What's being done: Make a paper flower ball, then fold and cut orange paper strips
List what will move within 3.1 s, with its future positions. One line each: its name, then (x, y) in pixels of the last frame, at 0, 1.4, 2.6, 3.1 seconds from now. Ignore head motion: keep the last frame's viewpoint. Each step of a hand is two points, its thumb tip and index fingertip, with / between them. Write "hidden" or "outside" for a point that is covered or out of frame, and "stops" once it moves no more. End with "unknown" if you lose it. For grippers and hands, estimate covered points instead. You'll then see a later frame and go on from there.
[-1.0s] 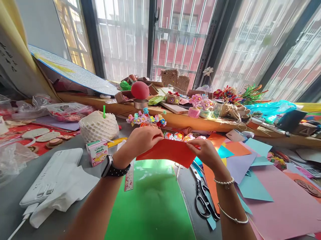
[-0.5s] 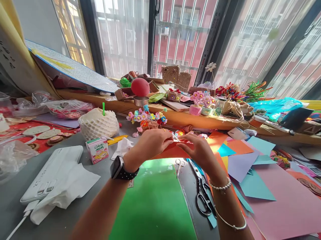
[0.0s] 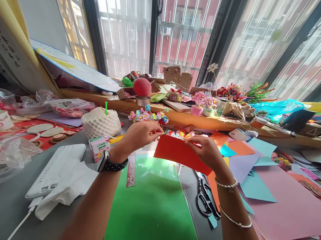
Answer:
orange paper sheet: (181, 153) (187, 125) (176, 134) (176, 131)
left hand: (162, 133)/(162, 134) (164, 119)/(164, 121) (183, 135)/(183, 120) (181, 133)/(177, 115)
right hand: (186, 142)/(183, 144) (203, 130)/(201, 132) (187, 132)/(175, 124) (178, 146)/(181, 121)

